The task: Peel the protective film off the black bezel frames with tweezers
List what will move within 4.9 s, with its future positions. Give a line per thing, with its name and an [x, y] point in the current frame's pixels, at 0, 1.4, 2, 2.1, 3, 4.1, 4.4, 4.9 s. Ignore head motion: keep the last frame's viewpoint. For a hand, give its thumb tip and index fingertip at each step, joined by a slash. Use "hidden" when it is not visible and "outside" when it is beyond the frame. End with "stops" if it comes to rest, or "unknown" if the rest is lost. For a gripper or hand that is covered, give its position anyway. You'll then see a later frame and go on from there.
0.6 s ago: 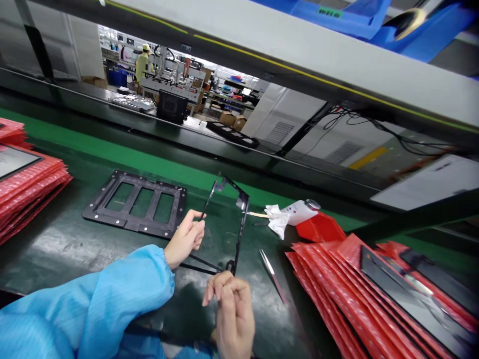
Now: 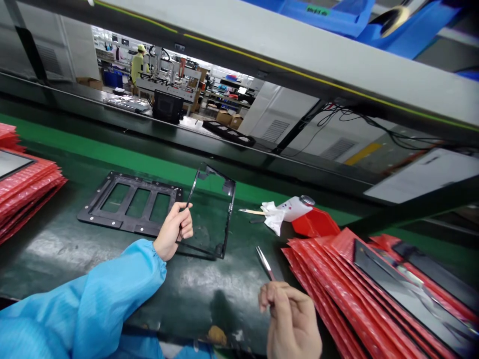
black bezel frame: [206, 211] [190, 179] [207, 188] [208, 189] [220, 220] [221, 254] [216, 251] [200, 242]
left hand: [192, 208]/[191, 207] [161, 184]/[171, 178] [168, 196]/[185, 188] [170, 198]/[188, 191] [190, 215]/[201, 212] [181, 200]/[205, 204] [182, 201]/[204, 206] [178, 195]/[198, 201]
right hand: [278, 288]/[279, 295] [275, 254]/[273, 247] outside outside unknown

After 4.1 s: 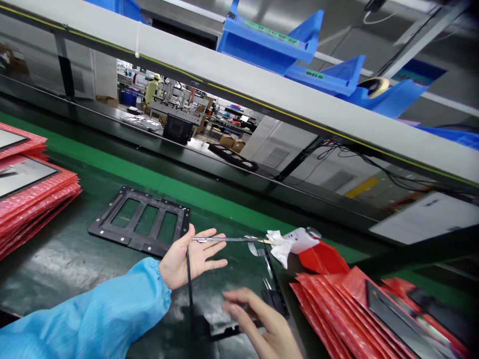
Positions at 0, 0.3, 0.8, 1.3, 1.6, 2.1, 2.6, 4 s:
black bezel frame: [234, 284] [228, 281] [211, 270] [217, 282] [216, 279] [218, 280] stops
metal tweezers: [272, 293] [272, 293] [271, 296] [204, 266] [195, 254] stops
right hand: [229, 306]/[224, 300] [202, 263]/[198, 255] [274, 298]/[274, 299] [202, 265]/[194, 261] [196, 258]/[190, 252] [194, 258]/[187, 252] [195, 258]/[186, 253] [195, 258]/[190, 256]

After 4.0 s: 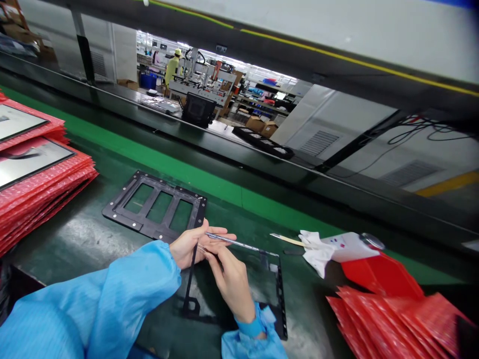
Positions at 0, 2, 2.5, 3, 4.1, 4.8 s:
black bezel frame: [237, 284] [226, 265] [223, 259] [229, 269] stops
metal tweezers: [205, 250] [249, 301] hidden hidden [184, 272] [186, 271]
left hand: [208, 218]/[228, 231] [203, 209]/[222, 221] [198, 204]/[216, 215] [201, 208]/[219, 221] [199, 208]/[217, 218] [198, 207]/[215, 217]
right hand: [208, 254]/[203, 251] [254, 295]/[246, 305] unknown

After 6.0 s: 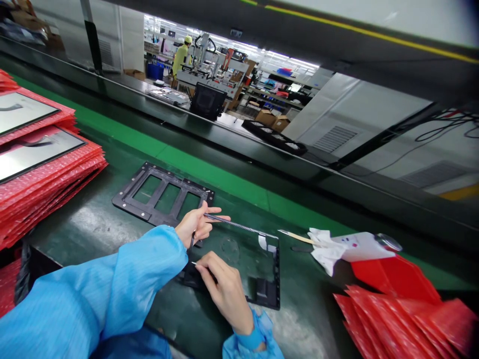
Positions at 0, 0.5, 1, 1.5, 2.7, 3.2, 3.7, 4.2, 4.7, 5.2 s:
black bezel frame: [235, 262] [236, 263] [237, 260] [244, 260] [246, 262] [245, 263] [244, 263] stops
metal tweezers: [198, 264] [195, 262] [199, 260] [209, 256] [206, 257] stops
left hand: [208, 201]/[224, 210] [209, 201]/[224, 210] [210, 204]/[218, 213] [218, 212]/[223, 215] [220, 214]/[227, 218] stops
right hand: [200, 265]/[200, 272] [198, 265]/[196, 268] [202, 260]/[203, 269] [211, 257]/[210, 265] [208, 258]/[208, 266] stops

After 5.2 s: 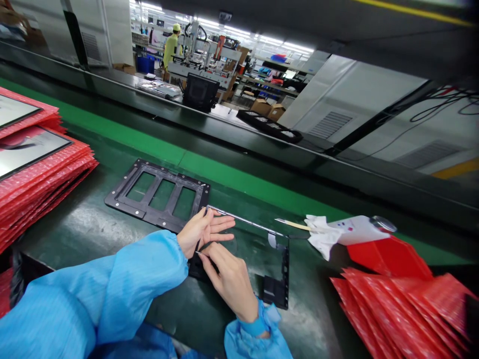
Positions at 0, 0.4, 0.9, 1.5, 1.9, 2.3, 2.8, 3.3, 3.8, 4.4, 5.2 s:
black bezel frame: [241, 258] [243, 259] [242, 258] [235, 244] [235, 227] [220, 214] [224, 213] [226, 216] [242, 214] [240, 253] [241, 257]
metal tweezers: [201, 254] [202, 256] [204, 255] [204, 265] [247, 256] [290, 263] [309, 266] [244, 237] [237, 239] [231, 232] [215, 231]
left hand: [215, 207]/[221, 213] [215, 208]/[221, 215] [214, 207]/[220, 213] [208, 199]/[212, 205] [203, 194]/[206, 197] [199, 190]/[201, 194] [199, 188]/[203, 192] [199, 186]/[211, 193] [199, 189]/[214, 191] [211, 196]/[215, 194] [218, 203]/[225, 203]
right hand: [203, 255]/[202, 260] [202, 256]/[204, 263] [204, 255]/[204, 260] [205, 264]/[204, 271] [252, 253]/[250, 263] [298, 251]/[292, 261] [331, 253]/[322, 258] [245, 238]/[242, 243] [235, 238]/[231, 241] [227, 232]/[226, 237] [212, 229]/[211, 236]

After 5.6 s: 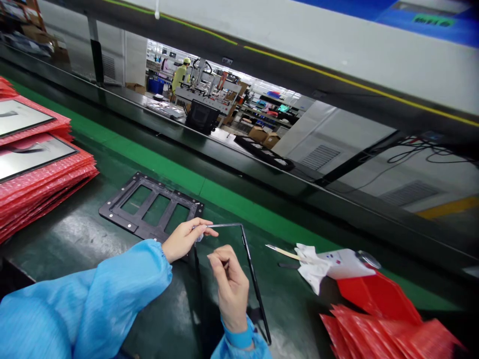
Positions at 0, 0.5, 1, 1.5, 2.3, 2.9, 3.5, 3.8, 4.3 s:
black bezel frame: [228, 283] [225, 279] [222, 278] [221, 278] [224, 268] [216, 265] [219, 262] stops
metal tweezers: [217, 259] [309, 286] [225, 274] [202, 265] [218, 268] [269, 269] [215, 262] [206, 262] [211, 260]
left hand: [210, 224]/[216, 223] [205, 219]/[209, 219] [206, 216]/[209, 216] [206, 216]/[209, 216] [203, 221]/[206, 219] [202, 216]/[202, 213] stops
right hand: [214, 254]/[213, 264] [310, 266]/[308, 276] [222, 248]/[219, 255] [192, 260]/[192, 263] [214, 252]/[208, 258] [262, 255]/[258, 260] [208, 254]/[208, 261] [200, 259]/[198, 266] [207, 254]/[201, 259]

